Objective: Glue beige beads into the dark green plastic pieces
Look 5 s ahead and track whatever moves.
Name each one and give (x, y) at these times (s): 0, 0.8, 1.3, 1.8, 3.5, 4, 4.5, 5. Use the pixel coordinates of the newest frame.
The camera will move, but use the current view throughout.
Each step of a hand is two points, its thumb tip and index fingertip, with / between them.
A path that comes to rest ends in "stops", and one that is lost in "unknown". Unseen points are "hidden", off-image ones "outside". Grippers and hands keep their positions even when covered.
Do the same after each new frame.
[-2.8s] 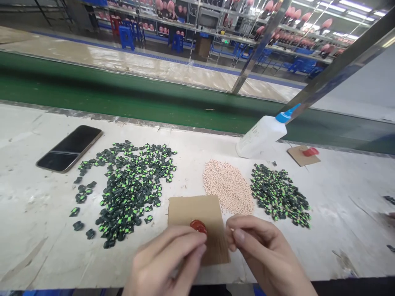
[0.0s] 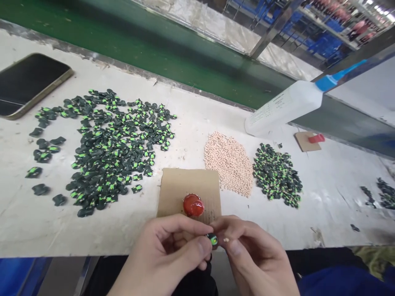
dark green plastic piece: (212, 240) (213, 243) (240, 209) (253, 192) hidden hidden hidden hidden
beige bead: (226, 240) (217, 241) hidden hidden hidden hidden hidden hidden
dark green plastic piece: (137, 188) (137, 188) (137, 188) hidden hidden hidden hidden (174, 211)
beige bead: hidden hidden hidden hidden hidden (219, 246) (214, 217) (206, 213)
right hand: (208, 237)/(211, 242) (193, 246)/(199, 239) unknown

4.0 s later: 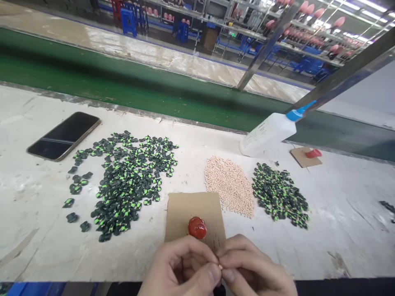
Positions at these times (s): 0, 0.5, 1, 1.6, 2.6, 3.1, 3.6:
dark green plastic piece: hidden hidden (189, 237) (191, 238) (225, 276) (223, 282) (248, 229)
beige bead: (220, 266) (218, 239) (211, 236) (217, 238) (224, 268) hidden hidden
right hand: (200, 268)/(200, 268) (211, 241)/(208, 248) (204, 238)/(197, 242) (207, 238)/(203, 244) (209, 265)/(210, 271) (204, 271)/(199, 282) (235, 235)/(229, 230)

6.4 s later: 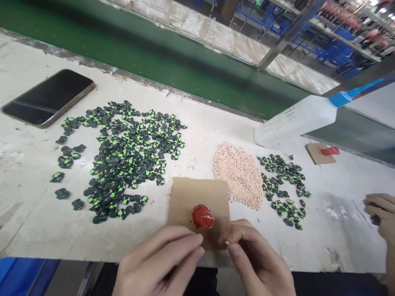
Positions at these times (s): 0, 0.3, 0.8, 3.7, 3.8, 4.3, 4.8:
dark green plastic piece: hidden hidden hidden (258, 243) (277, 206) hidden hidden
beige bead: (227, 243) (217, 231) (215, 226) hidden hidden hidden hidden
left hand: (169, 240)/(184, 242) (161, 233)/(174, 229) (161, 228)/(175, 229) (167, 220)/(172, 209) (149, 199)/(156, 189) (134, 180)/(136, 179) (140, 186)/(142, 180)
right hand: (214, 238)/(210, 250) (209, 228)/(201, 235) (207, 227)/(199, 232) (251, 225)/(251, 225) (263, 209)/(259, 208) (239, 179)/(230, 173) (229, 174)/(215, 174)

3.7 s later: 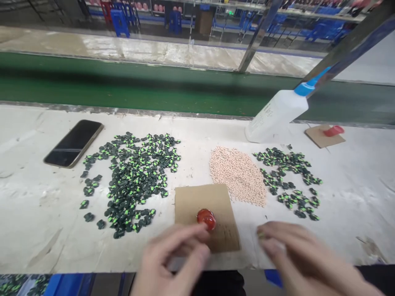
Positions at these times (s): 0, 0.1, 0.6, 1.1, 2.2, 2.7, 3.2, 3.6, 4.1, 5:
dark green plastic piece: (262, 235) (279, 196) hidden hidden hidden hidden hidden hidden hidden hidden
dark green plastic piece: hidden hidden hidden (158, 195) hidden hidden (190, 236) (188, 225) (187, 224) (221, 253)
beige bead: hidden hidden hidden hidden (251, 235) (239, 247) (229, 229) (221, 226) (219, 226) (224, 251)
left hand: (172, 225)/(177, 215) (154, 209)/(161, 199) (141, 194)/(144, 193) (144, 198)/(146, 192) unknown
right hand: (253, 219)/(252, 218) (265, 201)/(263, 202) (239, 176)/(231, 172) (228, 173)/(215, 175) (235, 237)/(235, 235) (226, 251)/(229, 248) (213, 231)/(211, 240) (209, 232)/(203, 233) (211, 230)/(205, 233) (209, 249)/(210, 257)

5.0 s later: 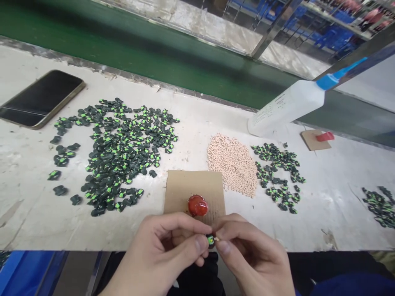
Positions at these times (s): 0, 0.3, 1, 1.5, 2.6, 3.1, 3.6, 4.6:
beige bead: hidden hidden hidden hidden (245, 220) (235, 227) (226, 233) (209, 212)
left hand: (186, 235)/(197, 237) (187, 238)/(198, 246) (165, 216)/(169, 216) (117, 178)/(135, 179) (194, 222)/(213, 230) (186, 224)/(207, 236) unknown
right hand: (200, 236)/(200, 243) (192, 242)/(193, 253) unknown

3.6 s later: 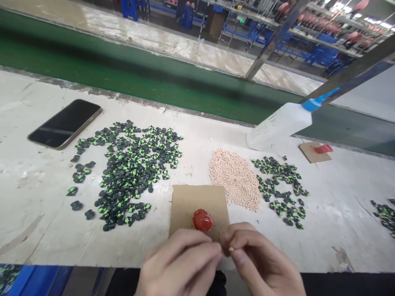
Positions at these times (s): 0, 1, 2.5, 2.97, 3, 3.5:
dark green plastic piece: hidden hidden (217, 260) (230, 232) (240, 217) hidden
beige bead: (231, 249) (214, 227) hidden hidden hidden hidden
right hand: (214, 244)/(213, 252) (207, 233)/(199, 233) (202, 255)/(205, 274) (216, 235)/(213, 232) (228, 223)/(225, 219) (245, 190)/(239, 185)

